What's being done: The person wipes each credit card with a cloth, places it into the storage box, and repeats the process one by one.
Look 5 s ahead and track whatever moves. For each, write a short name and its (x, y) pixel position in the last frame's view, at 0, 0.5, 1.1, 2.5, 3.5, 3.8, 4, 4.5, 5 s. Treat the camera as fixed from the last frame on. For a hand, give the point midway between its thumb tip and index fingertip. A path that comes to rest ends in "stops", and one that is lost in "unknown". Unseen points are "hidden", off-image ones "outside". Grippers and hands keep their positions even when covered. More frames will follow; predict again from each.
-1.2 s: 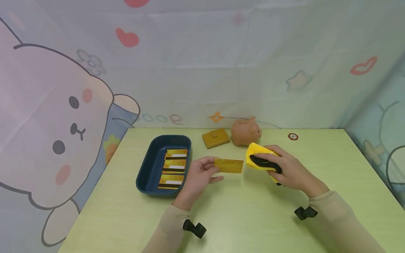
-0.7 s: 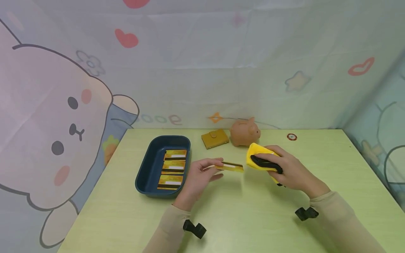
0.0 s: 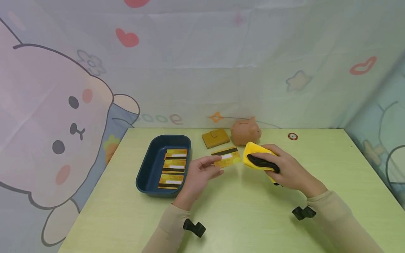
gold credit card: (227, 157) (228, 162) hidden (223, 165) (219, 164) (211, 162) (201, 161) (176, 163) (169, 174)
yellow and black cleaning cloth: (258, 158) (252, 156) (235, 161) (240, 163) (247, 161) (254, 159) (263, 159) (286, 158) (297, 158)
left hand: (219, 160) (218, 159) (225, 159) (216, 159) (209, 159) (201, 157) (193, 155) (170, 155) (165, 165)
right hand: (254, 161) (248, 158) (233, 163) (238, 166) (243, 164) (250, 162) (257, 161) (278, 160) (288, 159)

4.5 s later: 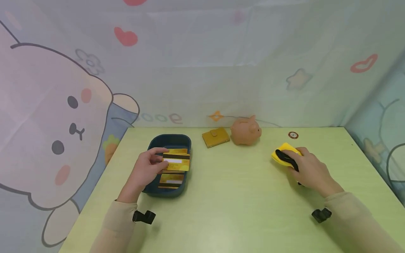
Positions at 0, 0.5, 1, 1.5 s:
gold credit card: (176, 162) (170, 174) (172, 179) (171, 181)
yellow and black cleaning cloth: (287, 157) (298, 157) (296, 164) (296, 164)
left hand: (170, 155) (166, 165) (167, 169) (167, 169)
right hand: (278, 159) (288, 158) (288, 163) (283, 162)

